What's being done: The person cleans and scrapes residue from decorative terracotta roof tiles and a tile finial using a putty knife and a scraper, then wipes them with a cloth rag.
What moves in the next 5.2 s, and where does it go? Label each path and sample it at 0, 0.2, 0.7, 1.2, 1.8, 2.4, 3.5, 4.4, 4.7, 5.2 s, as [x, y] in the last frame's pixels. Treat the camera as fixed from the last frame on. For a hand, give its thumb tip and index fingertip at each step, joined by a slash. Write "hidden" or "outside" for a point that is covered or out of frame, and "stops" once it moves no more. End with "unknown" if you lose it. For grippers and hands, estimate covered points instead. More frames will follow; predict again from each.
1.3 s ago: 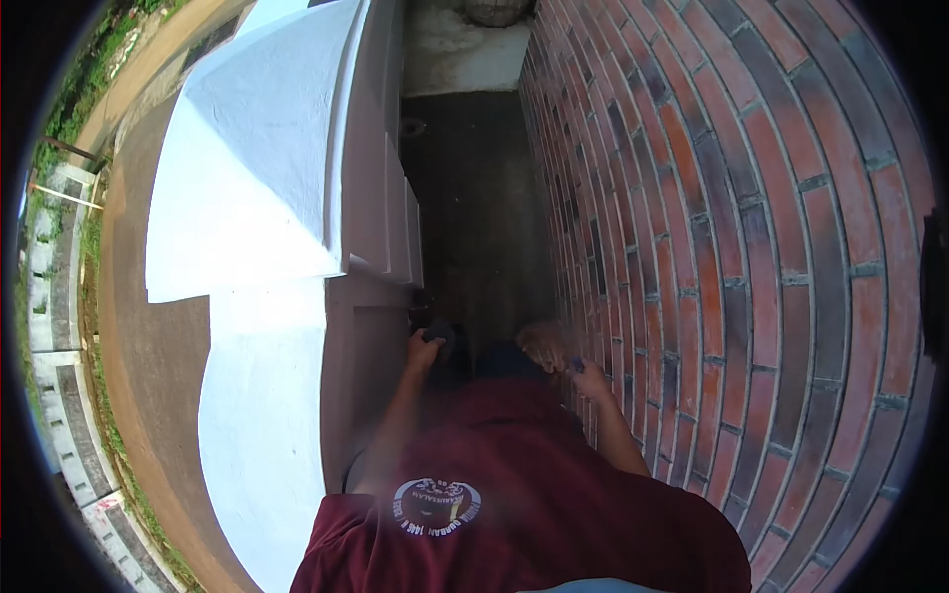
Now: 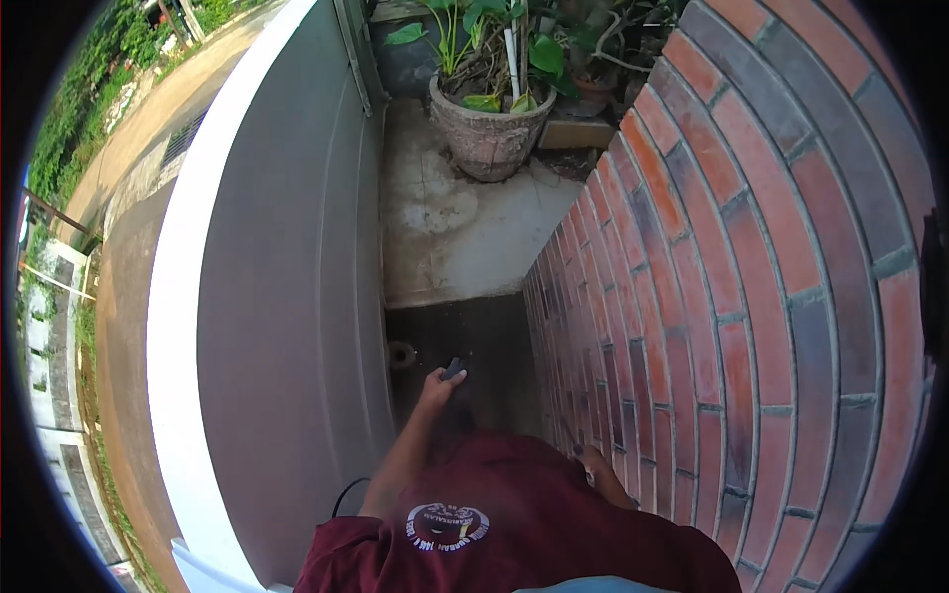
dark cloth rag: [452, 372] [434, 310] [452, 189] [491, 133] [569, 105] [643, 119] [746, 144] [789, 146] [792, 149] [813, 167]
putty knife with dark handle: [578, 449] [567, 395] [529, 244] [551, 184] [598, 183] [629, 187] [765, 177] [803, 179] [807, 186] [814, 196]
left hand: [464, 374]/[457, 376] [439, 303]/[435, 306] [457, 178]/[455, 186] [497, 127]/[495, 134] [572, 103]/[575, 108] [650, 117]/[647, 123] [750, 140]/[746, 145] [791, 143]/[790, 146] [794, 147]/[793, 151] [814, 165]/[812, 168]
right hand: [565, 457]/[568, 460] [559, 436]/[561, 438] [526, 254]/[530, 258] [546, 182]/[551, 195] [591, 177]/[597, 187] [621, 177]/[620, 188] [764, 173]/[764, 182] [801, 175]/[801, 179] [806, 183]/[805, 186] [813, 192]/[811, 196]

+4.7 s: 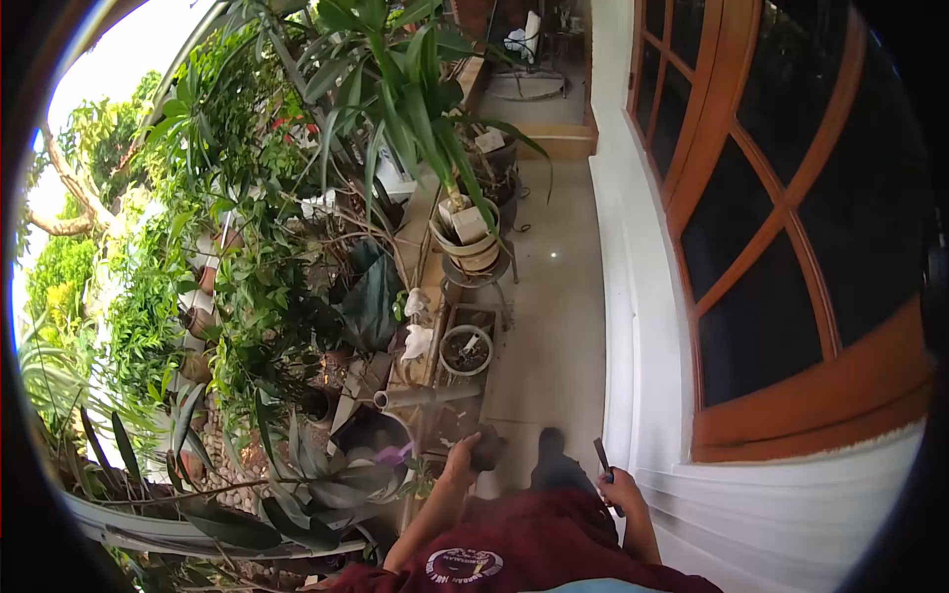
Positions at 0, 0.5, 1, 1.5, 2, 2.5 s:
dark cloth rag: [486, 448] [554, 351] [559, 233] [541, 173] [544, 131] [539, 103]
putty knife with dark handle: [605, 464] [627, 405] [618, 290] [607, 198] [604, 143] [598, 133]
left hand: [480, 432]/[489, 431] [551, 352]/[552, 351] [561, 235]/[563, 233] [541, 168]/[542, 173] [543, 127]/[543, 131] [537, 101]/[538, 104]
right hand: [598, 479]/[603, 481] [621, 420]/[623, 415] [615, 299]/[619, 302] [603, 202]/[608, 210] [600, 145]/[605, 151] [594, 135]/[601, 140]

